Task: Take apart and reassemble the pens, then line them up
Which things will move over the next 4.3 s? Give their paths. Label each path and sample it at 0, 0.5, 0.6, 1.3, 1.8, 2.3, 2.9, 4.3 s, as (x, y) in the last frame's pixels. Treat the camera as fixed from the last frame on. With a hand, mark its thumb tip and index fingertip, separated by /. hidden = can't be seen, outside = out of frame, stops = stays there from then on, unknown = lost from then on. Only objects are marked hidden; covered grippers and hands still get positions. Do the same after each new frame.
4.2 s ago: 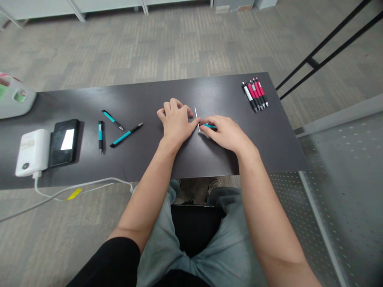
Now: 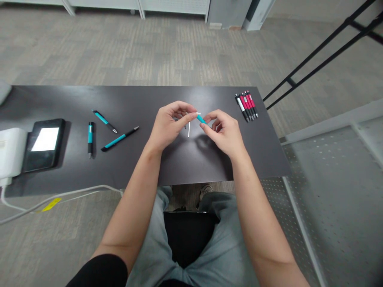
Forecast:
teal pen barrel with black clip: (202, 120) (201, 120) (201, 120) (176, 105) (184, 111) (197, 124) (199, 122) (171, 118)
white ink refill: (189, 128) (189, 128) (189, 128) (193, 123) (214, 130) (228, 104) (210, 113) (183, 109)
small pen spring: (185, 126) (185, 126) (185, 126) (185, 126) (185, 126) hidden hidden (193, 116)
left hand: (204, 116)/(193, 114) (201, 117)/(192, 115) (202, 118)/(192, 114) (181, 97)/(175, 97) (196, 113)/(187, 111) (203, 128)/(201, 125) (204, 128)/(202, 125) (178, 121)/(179, 118)
right hand: (199, 125)/(203, 124) (198, 125)/(202, 124) (196, 125)/(201, 124) (193, 129)/(194, 127) (217, 139)/(221, 138) (211, 109)/(217, 110) (199, 118)/(205, 115) (191, 118)/(194, 116)

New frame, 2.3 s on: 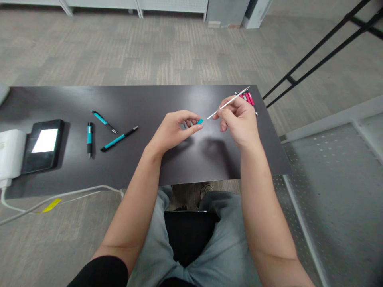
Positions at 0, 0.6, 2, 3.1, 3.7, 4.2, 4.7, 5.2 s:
teal pen barrel with black clip: (197, 123) (199, 122) (174, 118) (175, 113) (165, 107) (174, 115) (179, 120) (178, 120)
white ink refill: (228, 103) (210, 112) (182, 108) (179, 103) (167, 95) (179, 107) (187, 115) (186, 115)
black pen grip: (176, 126) (176, 126) (176, 126) (176, 126) (181, 126) (206, 105) (206, 100) (208, 101)
small pen spring: hidden hidden (192, 115) (184, 97) (171, 87) (185, 103) (194, 111) (192, 111)
left hand: (203, 128)/(201, 124) (204, 127)/(202, 124) (178, 120)/(179, 117) (181, 116)/(178, 115) (171, 109)/(168, 109) (177, 118)/(176, 117) (183, 124)/(184, 123) (180, 123)/(184, 121)
right hand: (211, 108)/(216, 108) (199, 117)/(205, 114) (191, 117)/(194, 115) (178, 116)/(185, 107) (183, 127)/(178, 123) (204, 101)/(202, 93) (203, 96)/(204, 86) (209, 97)/(208, 89)

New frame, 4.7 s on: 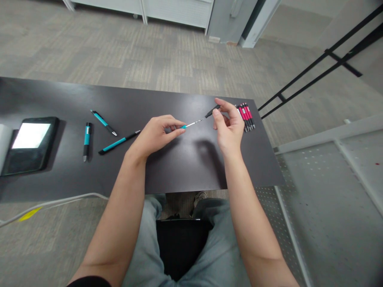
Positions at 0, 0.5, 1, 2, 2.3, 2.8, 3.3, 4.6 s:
black pen grip: (212, 112) (213, 112) (203, 116) (193, 126) stops
right hand: (208, 107)/(209, 97) (214, 109)/(212, 100) (203, 115)/(204, 106) (195, 119)/(201, 131) (191, 127)/(195, 127) (191, 128)/(195, 125) (190, 128)/(197, 130) (192, 128)/(193, 128)

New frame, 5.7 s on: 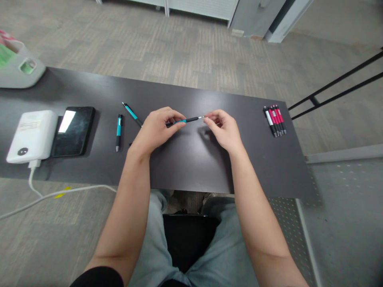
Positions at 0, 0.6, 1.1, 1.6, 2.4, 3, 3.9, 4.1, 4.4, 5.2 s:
teal pen barrel with black clip: (179, 122) (181, 124) (182, 124) (184, 121) (191, 121) (199, 120) (211, 118) (215, 119) (230, 118) (226, 109)
black pen grip: (192, 120) (194, 123) (196, 122) (199, 119) (201, 120) (204, 111) (205, 103) (205, 99) (209, 111) hidden
silver pen tip cone: (200, 117) (201, 121) hidden hidden hidden (209, 102) (202, 93) (200, 90) (201, 108) hidden
left hand: (184, 124)/(185, 123) (188, 125)/(188, 125) (188, 126)/(188, 124) (189, 122)/(191, 121) (192, 123)/(194, 125) (207, 124)/(201, 122) (225, 117)/(211, 115) (230, 114)/(214, 111) (231, 115)/(211, 109) (243, 129)/(226, 125)
right hand: (202, 119)/(203, 119) (197, 120)/(200, 125) (198, 117)/(205, 126) (201, 112)/(207, 123) (205, 111)/(210, 122) (201, 114)/(206, 114) (210, 132)/(213, 119) (219, 132)/(220, 122) (243, 119)/(235, 121) (226, 134)/(231, 136)

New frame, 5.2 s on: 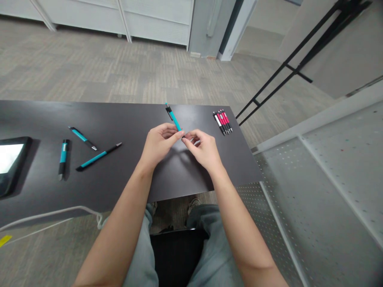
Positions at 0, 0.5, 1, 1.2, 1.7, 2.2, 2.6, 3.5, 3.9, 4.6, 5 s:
teal pen barrel with black clip: (174, 118) (212, 119) stops
teal and black pen: (99, 156) (99, 156) (99, 156) (99, 156) (99, 156) (99, 156) (102, 152) (170, 128) (165, 126) (174, 133) (175, 135)
silver pen tip cone: (119, 144) (119, 144) (119, 144) (119, 144) (119, 144) (120, 143) (120, 142) (152, 116) (141, 119) (162, 120) (162, 122)
left hand: (189, 133)/(179, 132) (187, 144)/(185, 143) (187, 143)/(186, 142) (186, 143)/(185, 142) (182, 143)/(183, 143) (151, 132)/(153, 132) (99, 158)/(97, 154) (179, 128)/(169, 127) (170, 126)/(164, 125) (178, 124)/(176, 129) (167, 117)/(170, 122)
right hand: (179, 139)/(185, 141) (219, 131)/(219, 132) (220, 131)/(220, 133) (221, 130)/(221, 133) (231, 121)/(234, 126) (162, 155)/(167, 161) (161, 153)/(164, 157) (175, 137)/(178, 135) (184, 130)/(181, 131) (177, 138)/(180, 144) (176, 134)/(172, 145)

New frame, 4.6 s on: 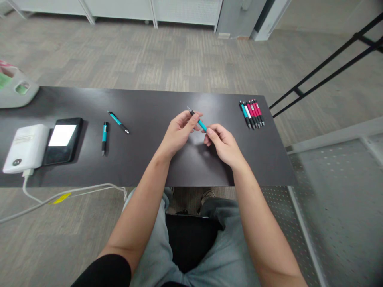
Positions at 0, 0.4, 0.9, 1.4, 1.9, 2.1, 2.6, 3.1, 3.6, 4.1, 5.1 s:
silver pen tip cone: (189, 108) (189, 110) (189, 113) (190, 115) (184, 108) (171, 118) hidden hidden hidden hidden hidden
left hand: (205, 113)/(201, 119) (194, 105)/(196, 111) (192, 103)/(192, 109) (194, 108)/(191, 112) (185, 108)/(185, 110) (170, 121)/(172, 119) (172, 128)/(171, 126) (191, 119)/(188, 113) (204, 105)/(195, 115) (202, 109)/(192, 116) (201, 110)/(189, 121)
right hand: (203, 128)/(204, 135) (202, 124)/(195, 135) (201, 122)/(199, 130) (191, 127)/(198, 127) (195, 127)/(200, 125) (197, 126)/(201, 127) (195, 125)/(198, 129) (195, 121)/(192, 133) (191, 121)/(194, 128) unknown

